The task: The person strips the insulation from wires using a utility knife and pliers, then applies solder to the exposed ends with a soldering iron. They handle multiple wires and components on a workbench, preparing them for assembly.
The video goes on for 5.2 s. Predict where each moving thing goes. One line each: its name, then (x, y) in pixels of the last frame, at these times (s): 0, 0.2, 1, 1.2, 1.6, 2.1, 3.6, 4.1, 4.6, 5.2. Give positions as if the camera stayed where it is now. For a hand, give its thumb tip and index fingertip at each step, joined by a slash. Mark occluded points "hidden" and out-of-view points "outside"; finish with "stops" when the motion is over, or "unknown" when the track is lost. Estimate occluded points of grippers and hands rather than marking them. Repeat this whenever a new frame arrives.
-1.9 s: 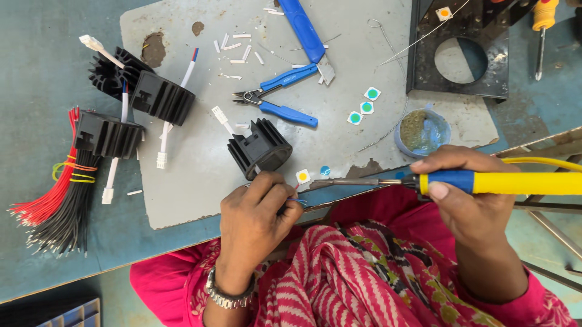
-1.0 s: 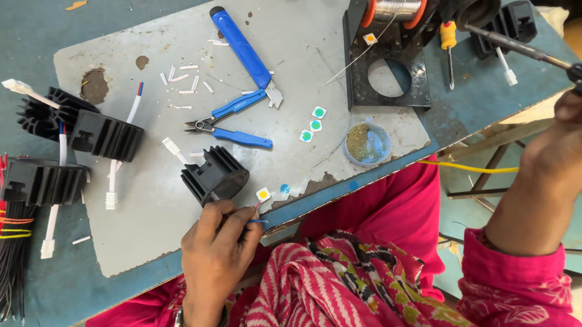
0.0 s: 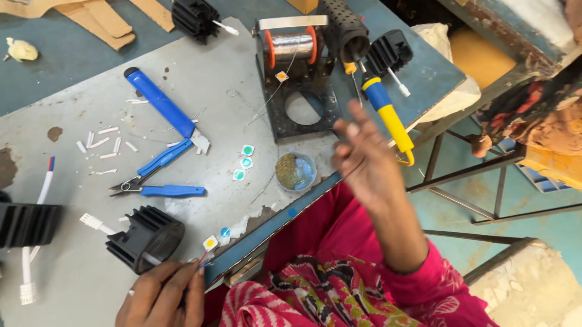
white LED chip with yellow centre: (210, 243) (210, 243) (221, 254) (216, 255) (215, 256) (214, 256) (211, 254) stops
black finned housing with white cable: (146, 239) (149, 238) (158, 217) (158, 213) (158, 214) (160, 213) (162, 214) (159, 213) (160, 213) (163, 217)
left hand: (198, 269)/(193, 263) (199, 270)/(194, 267) (205, 254)/(198, 248) (205, 261)/(201, 251) (206, 264)/(204, 253) (196, 275)/(208, 249) (204, 269)/(198, 258) (198, 276)/(211, 254) (205, 275)/(210, 260) (208, 278)/(210, 262)
right hand: (353, 132)/(353, 105) (288, 221)/(280, 205) (234, 249)/(210, 236) (227, 258)/(210, 237) (222, 254)/(219, 241) (227, 250)/(223, 236) (222, 255)/(215, 242) (223, 254)/(216, 241) (223, 255)/(215, 241) (220, 254)/(207, 243)

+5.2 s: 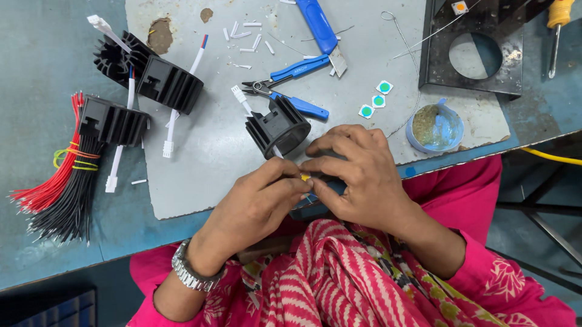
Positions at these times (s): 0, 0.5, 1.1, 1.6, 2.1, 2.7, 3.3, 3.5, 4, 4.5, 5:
yellow and blue soldering iron: hidden hidden hidden hidden hidden outside outside outside outside (443, 171) (435, 171)
left hand: (297, 199)/(306, 185) (294, 202)/(288, 195) (293, 195)/(288, 194) (294, 194)/(288, 192) (294, 192)/(290, 190) (290, 194)/(286, 190) (292, 192)/(287, 190) (292, 191)/(288, 189) (299, 191)/(294, 187) (303, 192)/(298, 183) (303, 192)/(295, 188)
right hand: (314, 183)/(306, 168) (312, 184)/(307, 170) (310, 185)/(310, 171) (310, 181)/(308, 168) (450, 162)/(450, 142) outside outside outside outside (449, 166)/(440, 160) (441, 166)/(433, 158)

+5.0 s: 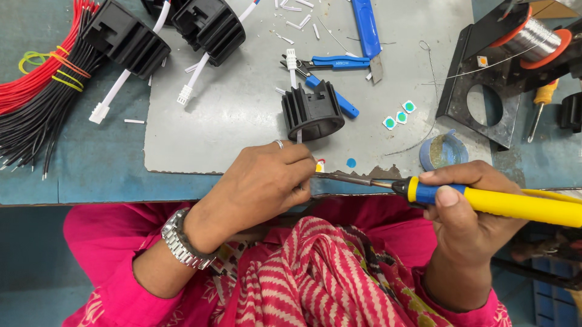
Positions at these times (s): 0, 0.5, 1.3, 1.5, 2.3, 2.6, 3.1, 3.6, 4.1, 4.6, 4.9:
yellow and blue soldering iron: (439, 193) (447, 191) (453, 188) (446, 187) (452, 187) (448, 187) (546, 201) (458, 173) (363, 152) stops
right hand: (450, 189)/(437, 181) (459, 186)/(448, 179) (468, 181)/(455, 177) (459, 179)/(445, 177) (464, 181)/(453, 173) (459, 181)/(450, 169) (570, 232)/(522, 200) (437, 193)/(459, 171) (325, 175)/(348, 153) stops

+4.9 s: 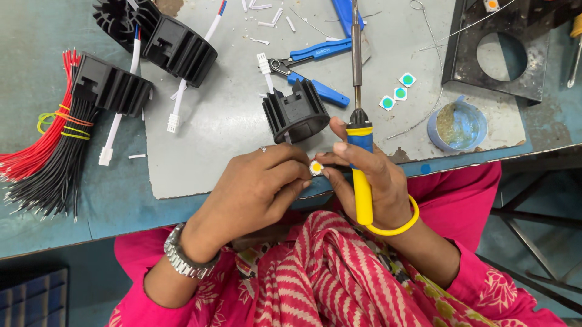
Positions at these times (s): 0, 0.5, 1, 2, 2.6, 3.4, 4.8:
yellow and blue soldering iron: (360, 142) (357, 144) (357, 145) (519, 182) (463, 185) (467, 182) (446, 183)
right hand: (327, 169)/(342, 147) (324, 169)/(337, 145) (325, 170)/(337, 147) (546, 220)/(515, 174) (464, 181)/(467, 171) (469, 179)/(468, 172) (445, 177)/(445, 170)

